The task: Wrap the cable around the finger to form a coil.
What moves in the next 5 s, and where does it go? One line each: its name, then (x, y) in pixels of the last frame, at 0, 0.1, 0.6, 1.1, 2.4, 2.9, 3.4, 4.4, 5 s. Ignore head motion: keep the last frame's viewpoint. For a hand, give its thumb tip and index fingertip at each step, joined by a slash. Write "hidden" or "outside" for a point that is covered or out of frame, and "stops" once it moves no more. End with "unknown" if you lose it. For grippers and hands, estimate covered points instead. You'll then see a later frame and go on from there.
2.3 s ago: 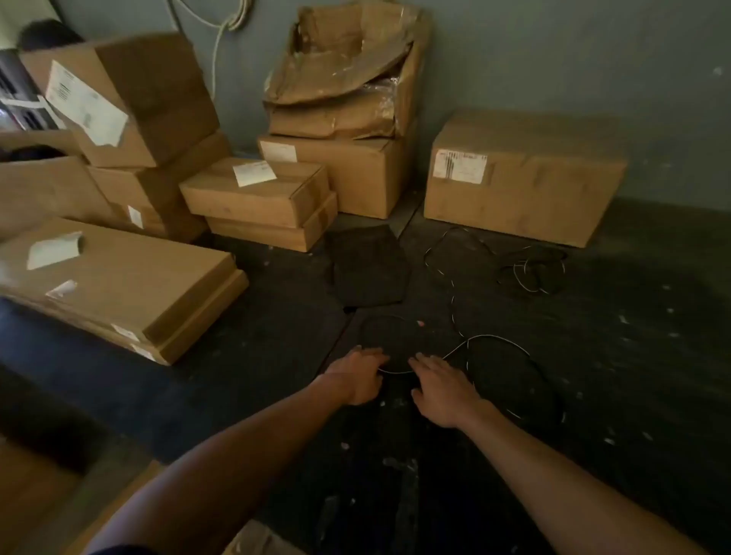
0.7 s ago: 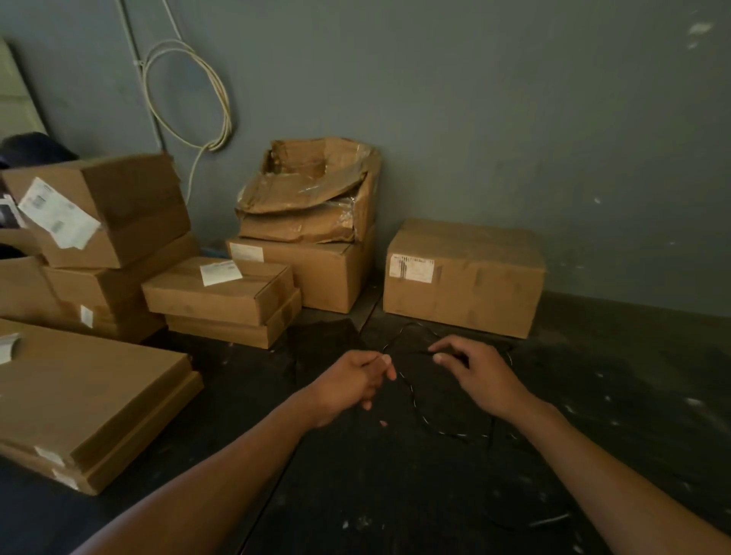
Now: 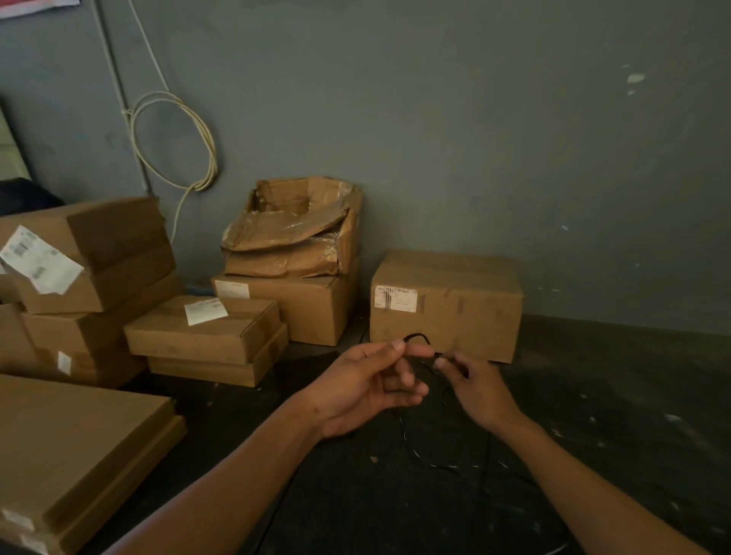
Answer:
black cable: (425, 349) (421, 355) (380, 380) (385, 377) (435, 342) (394, 328) (405, 362) (411, 346) (384, 322)
left hand: (403, 347)/(431, 350) (408, 336)/(436, 336) (396, 292)/(418, 281) (397, 336)/(417, 331) (453, 318)/(497, 302) (411, 283)/(438, 267) (420, 342)/(448, 333) (428, 323)/(469, 307) (393, 288)/(421, 271)
right hand: (437, 361)/(431, 367) (431, 370)/(424, 377) (375, 414)/(366, 407) (398, 361)/(398, 369) (413, 411)/(407, 420) (359, 455)/(376, 472) (432, 311)/(432, 312) (427, 382)/(406, 373) (374, 426)/(367, 439)

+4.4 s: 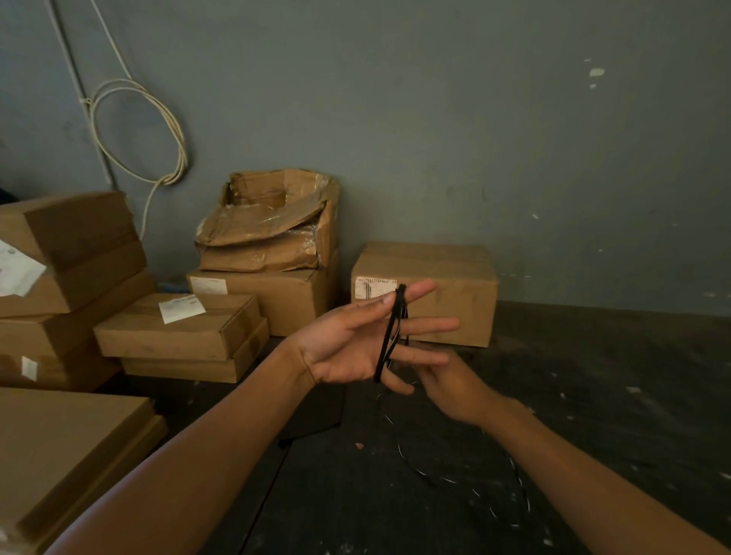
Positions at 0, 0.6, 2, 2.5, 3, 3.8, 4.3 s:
black cable: (392, 332) (365, 310) (397, 353) (381, 311) (379, 312) (397, 350) (401, 341)
left hand: (408, 307)/(446, 290) (373, 275)/(399, 258) (408, 324)/(448, 309) (388, 278)/(422, 260) (381, 275)/(404, 256) (407, 328)/(432, 315) (413, 316)/(452, 297)
right hand: (408, 366)/(388, 358) (358, 409)/(352, 422) (423, 321)/(408, 325) (370, 407)/(356, 409) (370, 404)/(361, 407) (417, 289)/(420, 289) (431, 298)/(418, 305)

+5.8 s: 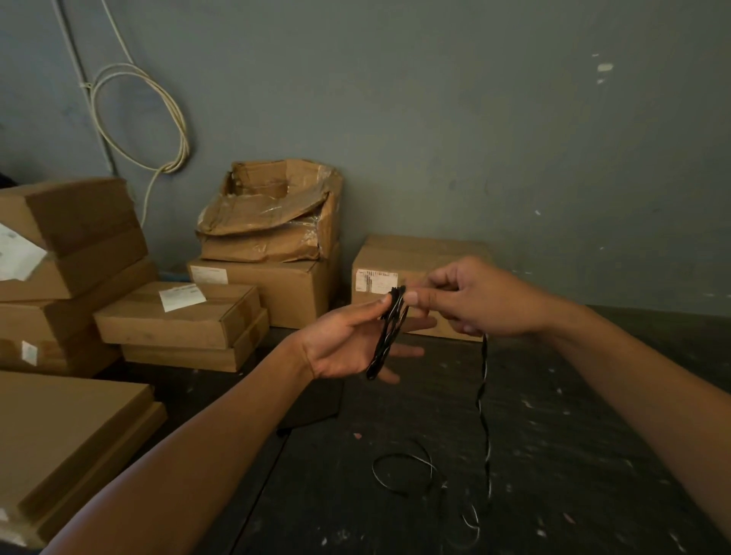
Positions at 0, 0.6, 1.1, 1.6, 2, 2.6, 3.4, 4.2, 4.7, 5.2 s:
black cable: (388, 332) (396, 349) (399, 302) (377, 297) (358, 310) (368, 349) (361, 301) (334, 301) (344, 331) (360, 340)
left hand: (396, 305)/(425, 299) (411, 329)/(442, 316) (416, 281)/(461, 261) (383, 265)/(412, 248) (363, 278)/(389, 265) (384, 325)/(414, 313) (371, 269)/(414, 251) (332, 267)/(357, 253) (354, 306)/(380, 296) (371, 319)/(408, 309)
right hand: (404, 291)/(411, 312) (423, 269)/(433, 291) (409, 332)/(395, 342) (353, 390)/(346, 411) (377, 326)/(378, 348) (384, 272)/(402, 273) (376, 339)/(363, 345) (352, 344)/(343, 362) (375, 249)/(371, 278) (416, 225)/(413, 251)

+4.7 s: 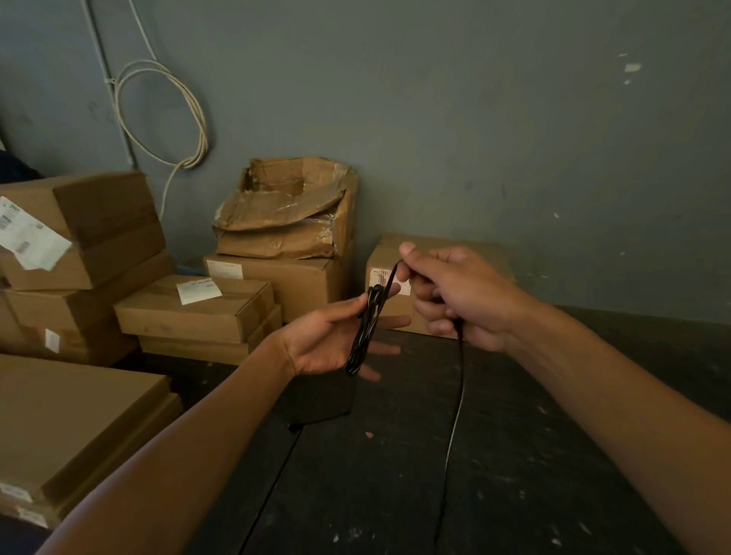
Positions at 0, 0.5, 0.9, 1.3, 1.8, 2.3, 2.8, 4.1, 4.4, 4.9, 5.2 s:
black cable: (365, 330) (382, 339) (387, 314) (384, 274) (391, 304) (404, 346) (402, 370) (388, 279) (399, 308) (412, 348) (416, 352)
left hand: (376, 304)/(401, 296) (395, 319)/(431, 309) (402, 290)/(453, 276) (399, 247)/(442, 229) (400, 273)/(430, 263) (418, 325)/(445, 315) (418, 352)/(459, 350) (388, 242)/(416, 228) (402, 277)/(425, 266) (418, 334)/(436, 351) (434, 340)/(429, 365)
right hand: (401, 248)/(396, 277) (441, 224)/(436, 251) (424, 278)/(416, 293) (369, 384)/(356, 407) (383, 342)/(387, 374) (433, 297)/(435, 306) (455, 274)/(449, 279) (398, 371)/(389, 360) (409, 354)/(403, 346) (435, 329)/(439, 355) (440, 325)/(438, 351)

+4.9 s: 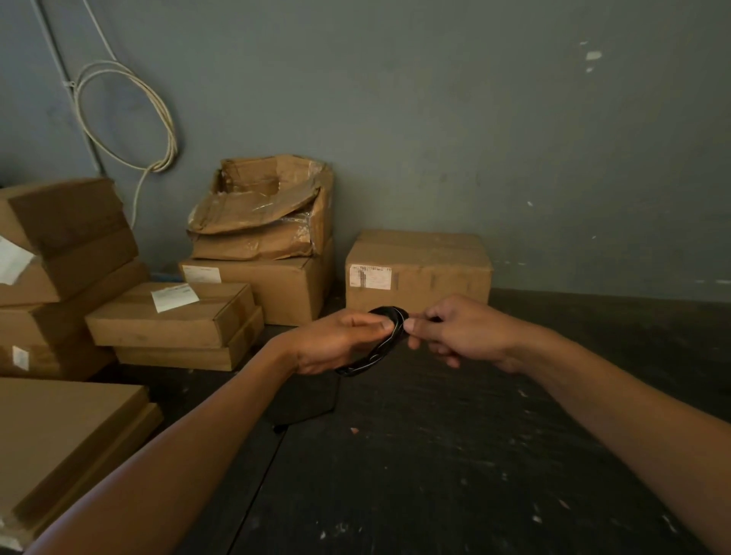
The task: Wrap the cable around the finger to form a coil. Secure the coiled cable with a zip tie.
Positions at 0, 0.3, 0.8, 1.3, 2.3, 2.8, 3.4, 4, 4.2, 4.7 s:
black cable: (383, 341) (387, 345) (401, 349) (390, 362) (428, 443) (455, 519) outside (436, 527) (424, 495) (405, 465)
black binder clip: hidden hidden hidden hidden outside outside (497, 551) (448, 476) (431, 451) (415, 435)
left hand: (388, 326)/(406, 342) (403, 331)/(400, 357) (413, 369)/(418, 380) (398, 339)/(401, 358) (412, 397)/(420, 414) (446, 463)/(451, 489) (443, 505)/(446, 530) (434, 469)/(442, 492) (419, 438)/(429, 462) (405, 417)/(411, 436)
right hand: (403, 320)/(408, 346) (410, 316)/(408, 342) (413, 325)/(421, 346) (416, 329)/(409, 326) (429, 404)/(430, 393) (463, 478)/(459, 466) outside (444, 489)/(441, 463) (426, 461)/(423, 440) (416, 428)/(411, 425)

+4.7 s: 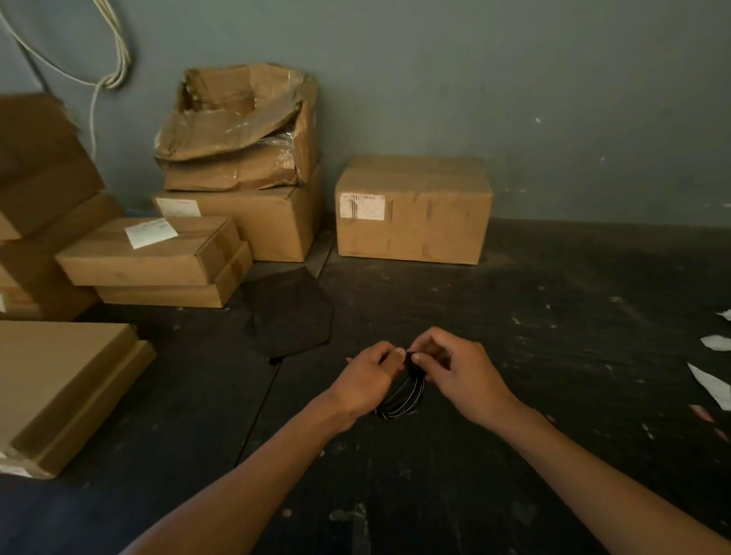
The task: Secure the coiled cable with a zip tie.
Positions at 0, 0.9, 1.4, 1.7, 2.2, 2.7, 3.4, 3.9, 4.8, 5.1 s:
black cable: (402, 391) (395, 365) (402, 361) (409, 358) (408, 353) (402, 356) (400, 369) (410, 385) (411, 366) (420, 343)
black binder clip: (413, 363) (402, 341) (402, 341) (403, 344) (399, 328) (391, 330) (398, 340) (415, 365) (447, 340) (464, 330)
left hand: (402, 346)/(408, 364) (390, 323)/(396, 341) (387, 320)/(400, 339) (389, 321)/(400, 342) (397, 335)/(386, 319) (389, 334)/(390, 341) (393, 346)/(395, 348) (406, 364)/(409, 374) (402, 357)/(403, 345) (397, 349)/(405, 351)
right hand: (413, 356)/(409, 353) (404, 355)/(405, 350) (408, 365)/(398, 363) (403, 366)/(398, 367) (406, 354)/(395, 350) (402, 362)/(394, 358) (410, 365)/(403, 350) (418, 361)/(414, 359) (443, 339)/(443, 336) (458, 334)/(462, 327)

